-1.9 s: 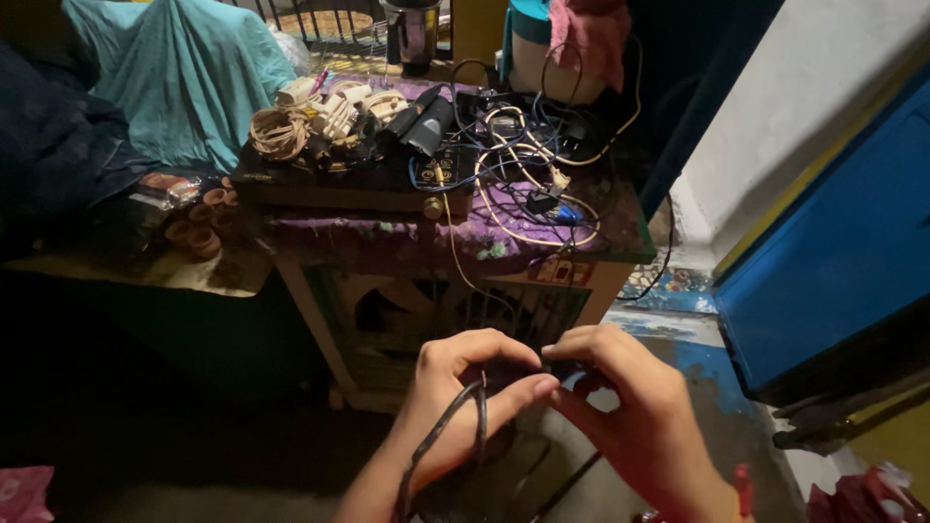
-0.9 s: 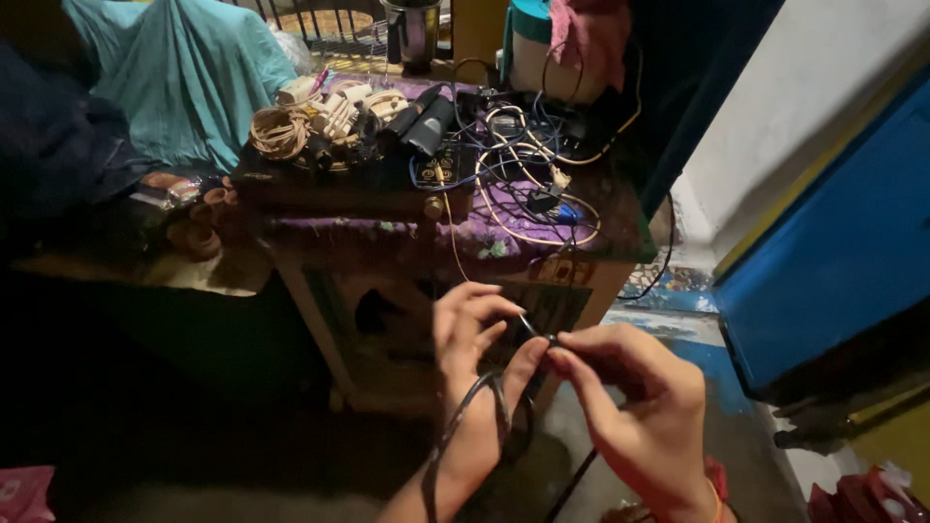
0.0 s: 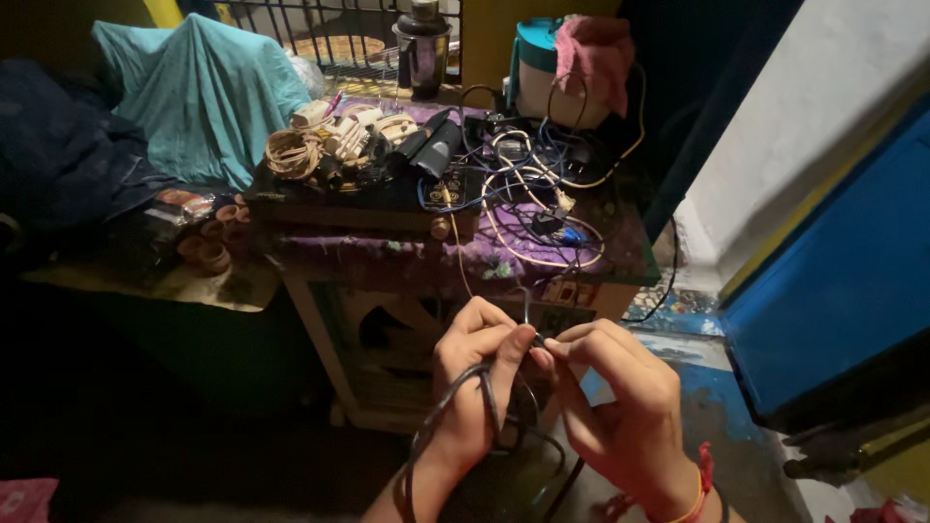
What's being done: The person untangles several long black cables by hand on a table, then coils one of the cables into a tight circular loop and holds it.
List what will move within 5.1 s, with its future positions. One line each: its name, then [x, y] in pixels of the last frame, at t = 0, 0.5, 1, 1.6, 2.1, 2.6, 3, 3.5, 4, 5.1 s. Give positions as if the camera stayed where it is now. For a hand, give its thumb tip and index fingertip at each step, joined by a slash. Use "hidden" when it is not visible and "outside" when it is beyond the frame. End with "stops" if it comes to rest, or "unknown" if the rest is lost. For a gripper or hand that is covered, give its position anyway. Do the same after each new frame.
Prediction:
long black cable: [490, 395] [463, 386] [474, 408] [497, 427] [482, 434] [491, 423] [497, 396] [527, 411] [511, 380] [486, 378]
left hand: [531, 329]/[536, 353] [494, 310]/[503, 319] [536, 357]/[567, 348] [547, 358]/[569, 365] [499, 353]/[555, 343] [521, 343]/[525, 314] [512, 320]/[527, 323] [540, 340]/[539, 327] [526, 319]/[520, 332] [500, 318]/[494, 331]
right hand: [550, 358]/[565, 353] [556, 374]/[542, 371] [593, 389]/[579, 379] [579, 418]/[564, 433] [588, 425]/[571, 448] [600, 401]/[586, 397] [581, 373]/[567, 371] [563, 388]/[548, 394] [561, 366]/[552, 381] [532, 367]/[521, 387]

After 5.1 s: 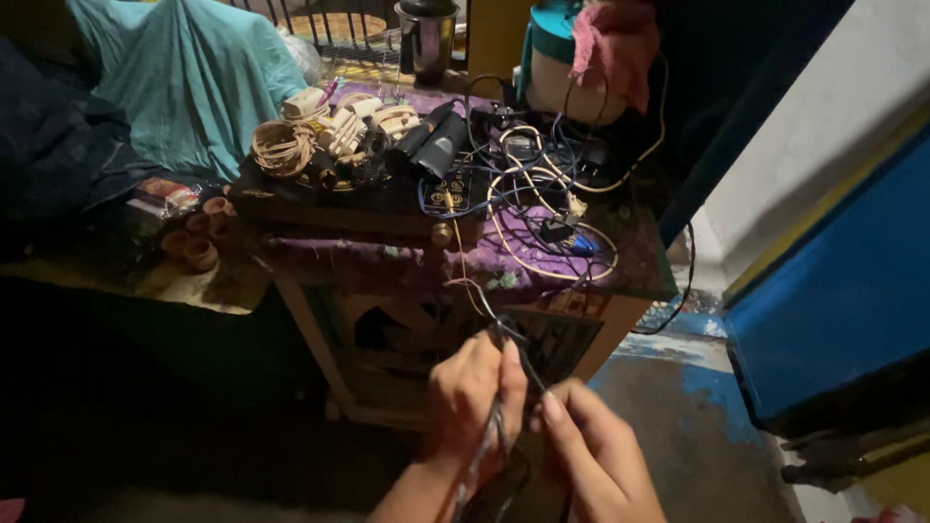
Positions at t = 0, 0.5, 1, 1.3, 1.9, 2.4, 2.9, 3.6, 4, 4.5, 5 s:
long black cable: [497, 414] [518, 433] [467, 372] [488, 400] [464, 393] [505, 412] [510, 429] [473, 418] [481, 420] [491, 397] [472, 366]
left hand: [514, 348]/[507, 361] [540, 371]/[536, 381] [478, 304]/[474, 325] [501, 331]/[501, 349] [472, 307]/[471, 318] [508, 358]/[506, 364] [519, 366]/[516, 366] [502, 371]/[521, 332] [532, 400]/[547, 384] [512, 400]/[512, 406] [498, 311]/[511, 294]
right hand: [549, 401]/[535, 422] [563, 387]/[549, 401] [530, 353]/[511, 375] [527, 356]/[515, 377] [515, 357]/[492, 375] [528, 354]/[535, 357] [541, 383]/[545, 368] [545, 424]/[558, 410] [592, 375]/[584, 371] [604, 362]/[579, 365] [600, 355]/[565, 351]

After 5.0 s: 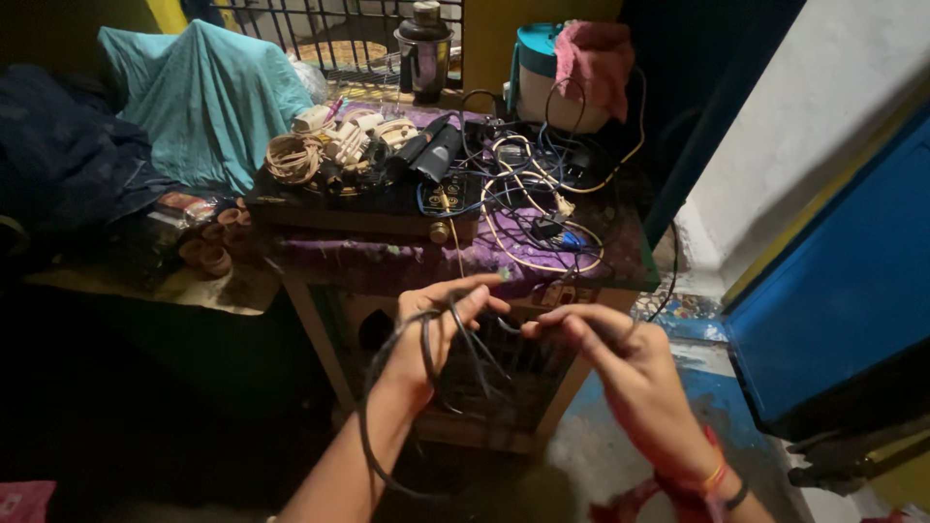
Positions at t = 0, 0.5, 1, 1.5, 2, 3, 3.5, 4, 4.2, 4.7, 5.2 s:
long black cable: [462, 341] [443, 346] [468, 345] [439, 350] [431, 348] [491, 339] [432, 358] [406, 352] [408, 337] [432, 323] [597, 231]
left hand: [484, 293]/[497, 280] [486, 280]/[499, 274] [526, 296]/[539, 292] [476, 271]/[495, 271] [469, 293]/[465, 241] [473, 322]/[490, 276] [452, 295]/[397, 293] [435, 240]/[393, 247] [450, 261]/[407, 272] [491, 238]/[441, 220] [618, 244]/[573, 262]
right hand: [572, 324]/[544, 325] [517, 427]/[501, 373] [520, 401]/[501, 389] [548, 385]/[519, 368] [568, 344]/[560, 333] [526, 298]/[492, 292] [452, 412]/[417, 411] [464, 365]/[428, 377] [523, 331]/[515, 313] [587, 260]/[605, 260] [697, 178]/[725, 179]

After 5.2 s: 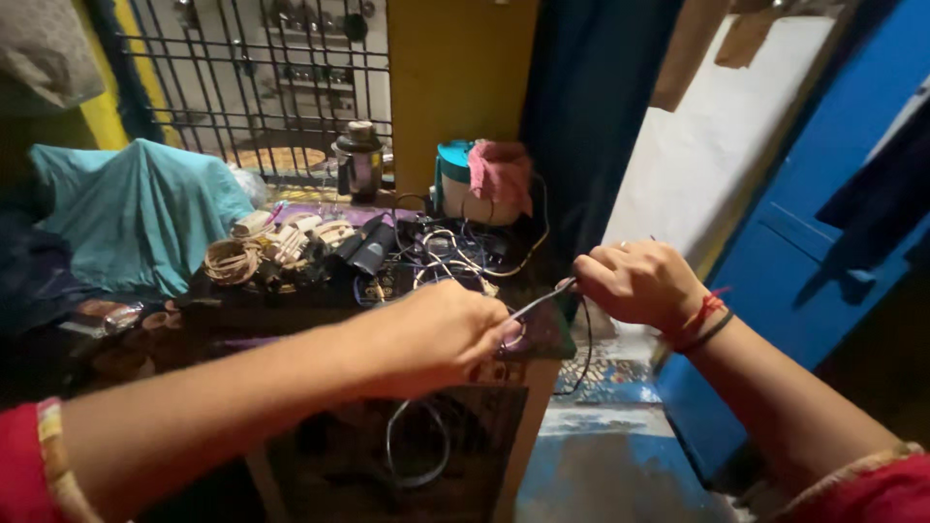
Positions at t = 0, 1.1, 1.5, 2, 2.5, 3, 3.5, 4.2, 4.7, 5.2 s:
long black cable: [501, 323] [538, 259] [483, 286] [476, 245] [454, 308] [465, 309] [519, 308] [474, 337] [472, 320] [515, 310]
left hand: [512, 333]/[481, 350] [471, 281]/[457, 282] [413, 257]/[402, 254] [400, 275]/[393, 274] [427, 321]/[435, 319] [425, 326]/[420, 342] [448, 323]/[453, 324] [481, 363]/[485, 336] [455, 322]/[475, 313] [486, 332]/[491, 311]
right hand: [575, 276]/[595, 276] [660, 247]/[669, 289] [553, 332]/[579, 347] [594, 246]/[587, 272] [432, 297]/[418, 284] [438, 313]/[451, 301] [527, 304]/[565, 323] [526, 285]/[516, 310] [492, 319]/[482, 337] [522, 302]/[515, 286]

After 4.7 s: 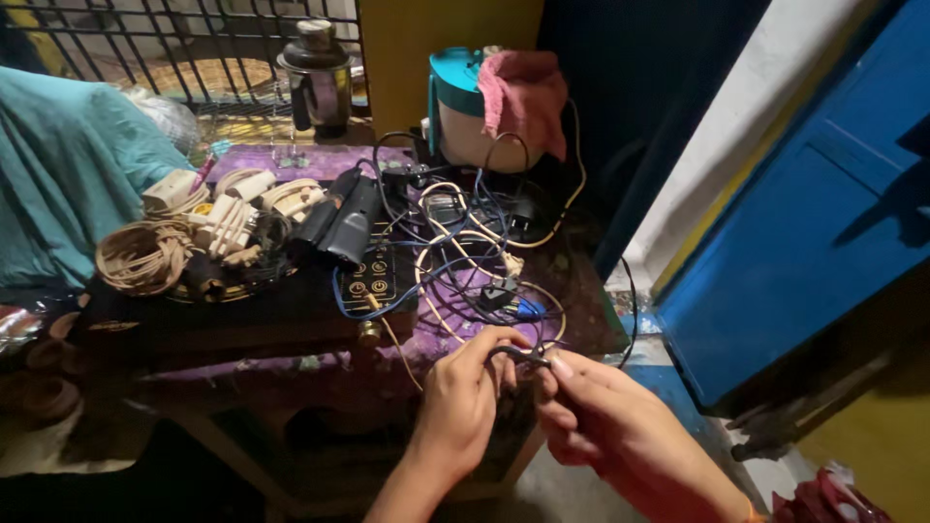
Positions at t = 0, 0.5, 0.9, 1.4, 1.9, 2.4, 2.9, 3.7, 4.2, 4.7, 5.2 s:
long black cable: [523, 354] [591, 339] [593, 338] [584, 359] [566, 379] [565, 375] [600, 363] [599, 378] [581, 402] [643, 360] [703, 340]
left hand: [493, 352]/[521, 336] [545, 369]/[547, 332] [546, 412]/[557, 376] [552, 407]/[548, 394] [553, 392]/[541, 368] [529, 350]/[536, 333] [550, 374]/[561, 335] [548, 417]/[574, 387] [531, 352]/[526, 345] [627, 427]/[613, 351] [585, 426]/[579, 424]
right hand: [560, 360]/[548, 391] [615, 339]/[589, 300] [598, 337]/[602, 282] [595, 360]/[587, 302] [579, 399]/[551, 356] [578, 408]/[530, 393] [652, 369]/[590, 339] [607, 376]/[590, 358] [617, 404]/[559, 403] [703, 376]/[634, 310] [684, 351]/[704, 291]

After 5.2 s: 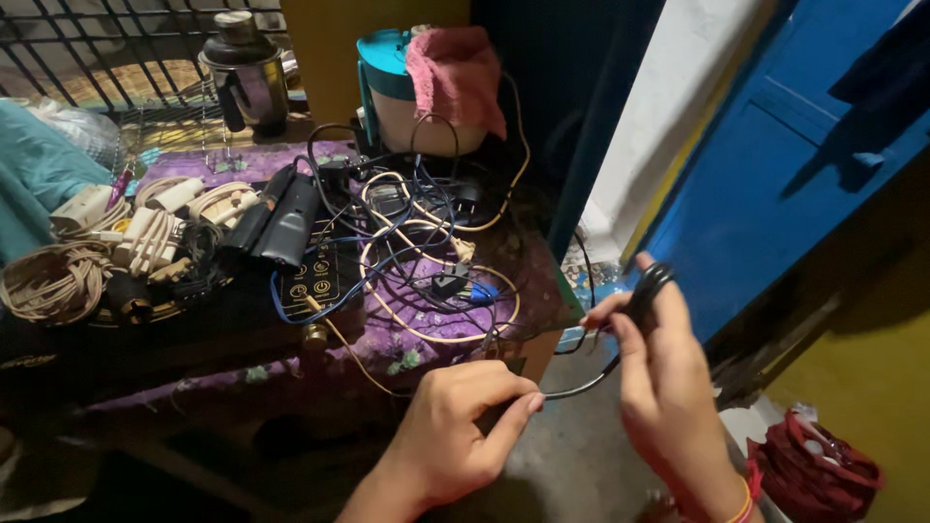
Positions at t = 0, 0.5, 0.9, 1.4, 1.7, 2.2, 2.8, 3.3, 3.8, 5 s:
long black cable: [639, 305] [551, 377] [544, 390] [555, 360] [579, 366] [599, 343] [522, 466] [542, 436] [617, 364] [483, 484]
left hand: [530, 403]/[525, 402] [513, 366]/[513, 357] [512, 348]/[513, 346] [513, 356]/[527, 320] [569, 405]/[557, 332] [538, 443]/[545, 427] [500, 445]/[435, 393] [477, 372]/[482, 355] [551, 461]/[563, 402] [453, 384]/[402, 360]
right hand: [622, 317]/[638, 255] [565, 389]/[534, 372] [561, 397]/[515, 401] [613, 355]/[541, 338] [622, 348]/[573, 312] [579, 355]/[578, 317] [522, 450]/[505, 492] [597, 413]/[520, 408] [617, 394]/[609, 324] [493, 494]/[455, 503]

